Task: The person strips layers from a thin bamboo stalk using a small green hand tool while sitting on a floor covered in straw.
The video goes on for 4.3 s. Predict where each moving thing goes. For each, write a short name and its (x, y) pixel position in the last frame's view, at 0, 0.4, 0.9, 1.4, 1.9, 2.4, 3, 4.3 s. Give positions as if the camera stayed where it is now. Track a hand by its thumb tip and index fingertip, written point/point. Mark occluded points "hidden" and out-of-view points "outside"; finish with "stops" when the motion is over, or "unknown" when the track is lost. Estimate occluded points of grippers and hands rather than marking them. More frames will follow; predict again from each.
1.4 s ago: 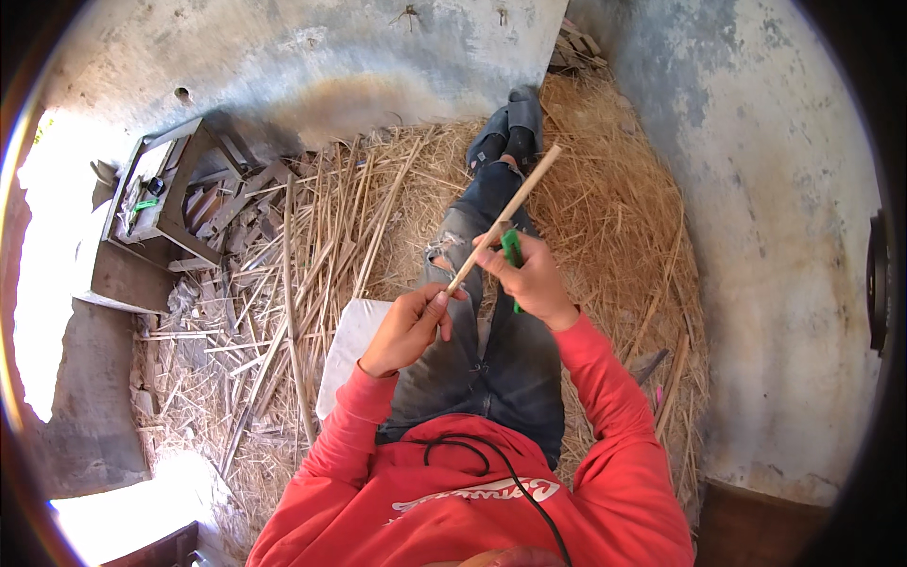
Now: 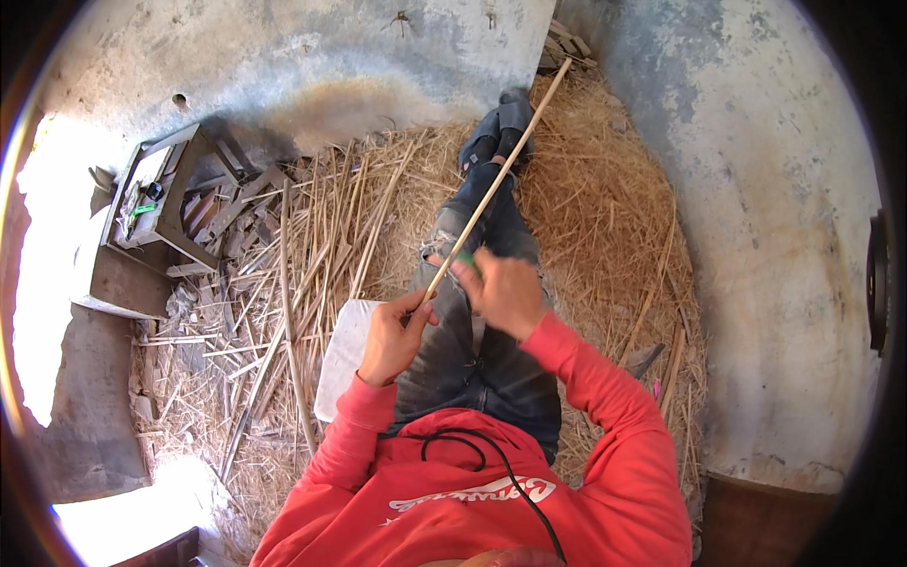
thin bamboo stalk: (497, 180) (491, 176) (481, 174) (512, 226) (492, 204) (490, 202) (511, 217) (492, 197)
small green hand tool: (465, 261) (458, 263) (440, 282) (599, 155) (500, 214) (467, 249) (567, 172) (461, 255)
left hand: (428, 307)/(435, 299) (424, 309)/(433, 302) (418, 308)/(431, 303) (402, 352)/(414, 345) (408, 329)/(420, 320) (399, 333)/(410, 322) (399, 351)/(413, 342) (398, 338)/(404, 325)
right hand: (457, 265)/(484, 271) (451, 274)/(477, 274) (437, 283)/(469, 278) (588, 150)/(590, 175) (488, 228)/(510, 239) (463, 261)/(488, 261) (544, 174)/(558, 191) (472, 249)/(495, 254)

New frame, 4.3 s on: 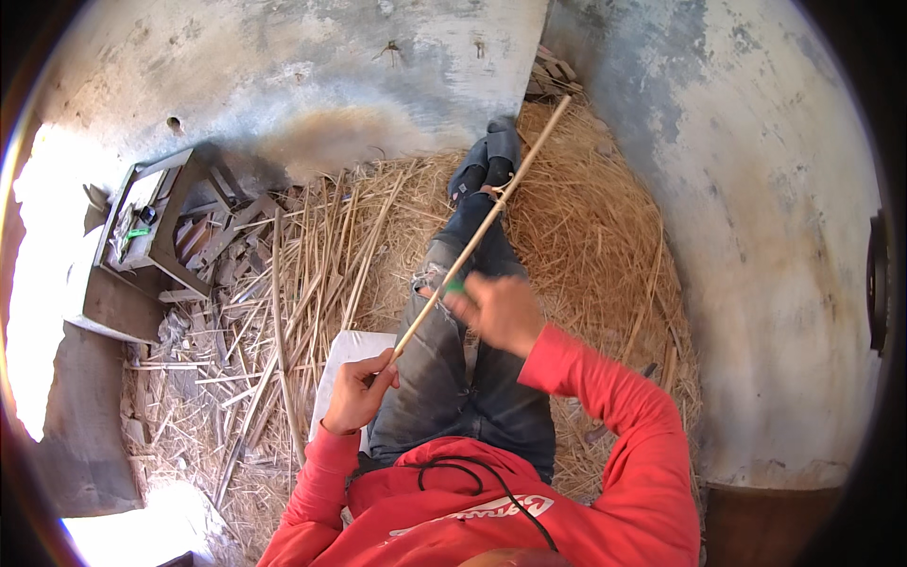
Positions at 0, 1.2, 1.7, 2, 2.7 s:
thin bamboo stalk: (483, 228) (450, 206) (353, 205) hidden hidden
small green hand tool: (453, 286) hidden hidden hidden (555, 384)
left hand: (393, 368)/(398, 355) (383, 340)/(388, 324) (331, 330)/(323, 313) (310, 374)/(295, 372) (316, 385)/(313, 384)
right hand: (465, 281)/(487, 285) (553, 231)/(550, 264) (554, 243)/(552, 275) (555, 296)/(566, 312) (547, 389)/(552, 398)

